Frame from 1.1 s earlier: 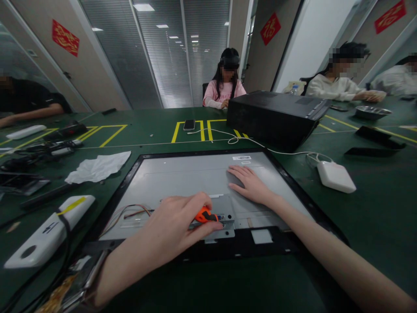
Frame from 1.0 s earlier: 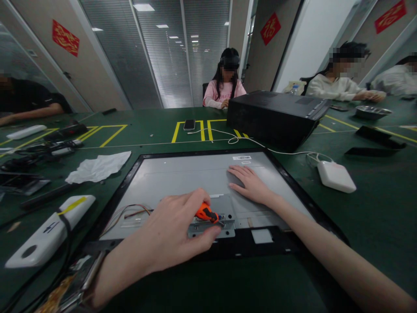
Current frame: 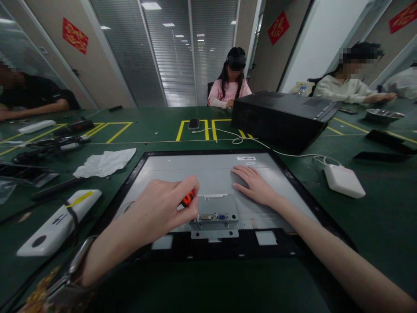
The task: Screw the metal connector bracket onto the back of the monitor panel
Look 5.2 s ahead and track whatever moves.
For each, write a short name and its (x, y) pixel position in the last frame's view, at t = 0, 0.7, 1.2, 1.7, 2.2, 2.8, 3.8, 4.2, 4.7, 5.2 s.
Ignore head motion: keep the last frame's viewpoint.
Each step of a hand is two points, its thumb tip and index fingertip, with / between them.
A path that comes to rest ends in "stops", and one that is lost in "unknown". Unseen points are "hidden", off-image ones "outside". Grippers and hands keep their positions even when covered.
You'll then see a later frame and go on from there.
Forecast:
orange and black screwdriver: (188, 201) (185, 203) (191, 204) (193, 199) (190, 208) (190, 211) (192, 205) (191, 205) (195, 213) (191, 204)
left hand: (193, 196)/(192, 200) (203, 200)/(182, 203) (192, 197)/(193, 203) (200, 200)/(198, 202) (203, 192)/(184, 200) (185, 196)/(191, 194) (198, 200)/(195, 204) (200, 198)/(188, 202) (196, 196)/(201, 197) (195, 197)/(196, 201)

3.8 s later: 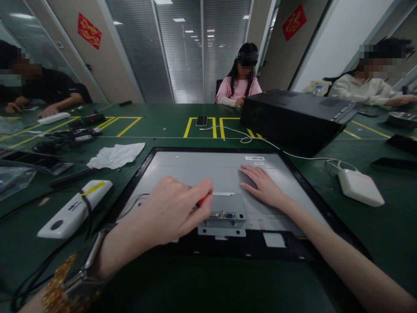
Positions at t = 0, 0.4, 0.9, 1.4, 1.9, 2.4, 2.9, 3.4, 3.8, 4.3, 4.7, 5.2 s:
orange and black screwdriver: (203, 201) (202, 201) (206, 210) (202, 200) (200, 199) (203, 199) (201, 204) (206, 200) (198, 200) (203, 201) (208, 201) (205, 203)
left hand: (210, 196)/(205, 200) (212, 195)/(198, 198) (208, 192)/(212, 194) (207, 193)/(206, 198) (213, 187)/(211, 182) (199, 194)/(199, 199) (223, 203)/(200, 202) (211, 195)/(211, 198) (223, 198)/(194, 201) (205, 189)/(209, 192) (205, 200)/(211, 203) (206, 202)/(214, 204)

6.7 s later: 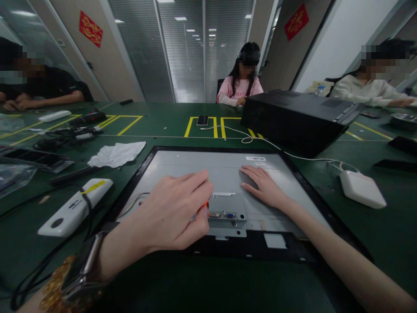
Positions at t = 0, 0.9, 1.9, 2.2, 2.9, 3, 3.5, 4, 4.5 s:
orange and black screwdriver: (205, 206) (210, 199) (209, 209) (212, 199) (215, 202) (214, 200) (223, 201) (225, 202) (230, 208)
left hand: (208, 203)/(204, 209) (207, 196)/(209, 200) (222, 207)/(215, 211) (215, 204)/(218, 201) (215, 212)/(220, 199) (214, 209)/(220, 198) (228, 207)/(232, 197) (231, 209)/(233, 200) (232, 210)/(239, 200)

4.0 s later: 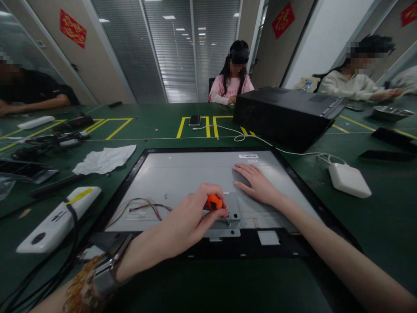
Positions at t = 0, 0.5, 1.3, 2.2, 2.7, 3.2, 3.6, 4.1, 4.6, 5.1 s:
orange and black screwdriver: (215, 204) (220, 210) (216, 201) (223, 211) (224, 216) (223, 206) (225, 207) (228, 208) (223, 218) (227, 223)
left hand: (221, 211)/(223, 201) (222, 212)/(229, 201) (232, 188)/(202, 189) (221, 202)/(220, 201) (236, 219)/(225, 219) (236, 203)/(217, 206) (235, 220)/(233, 220) (232, 210)/(229, 208) (224, 220)/(221, 222) (242, 222)/(225, 218)

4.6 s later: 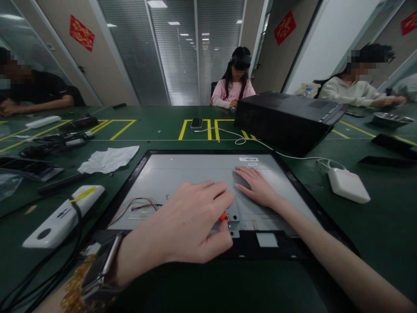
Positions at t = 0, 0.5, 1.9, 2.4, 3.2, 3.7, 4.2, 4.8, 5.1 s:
left hand: (223, 220)/(221, 221) (241, 222)/(225, 218) (226, 210)/(236, 209) (231, 213)/(231, 210) (233, 216)/(226, 210) (224, 211)/(224, 209) (233, 215)/(219, 210) (229, 215)/(223, 208) (224, 215)/(216, 213)

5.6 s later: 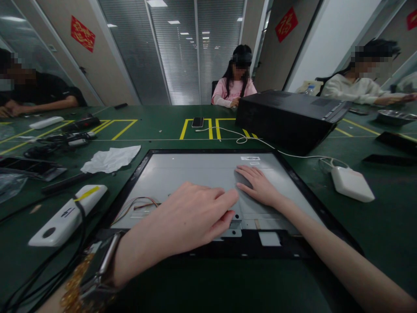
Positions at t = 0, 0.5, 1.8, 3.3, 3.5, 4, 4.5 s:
orange and black screwdriver: (222, 212) (223, 212) (229, 213) (227, 220) (234, 228) (232, 211) (229, 210)
left hand: (229, 212)/(226, 212) (219, 215)/(223, 212) (226, 209)/(227, 208) (256, 229)/(220, 220) (261, 230)/(236, 225) (243, 207)/(230, 207) (238, 205)/(235, 207)

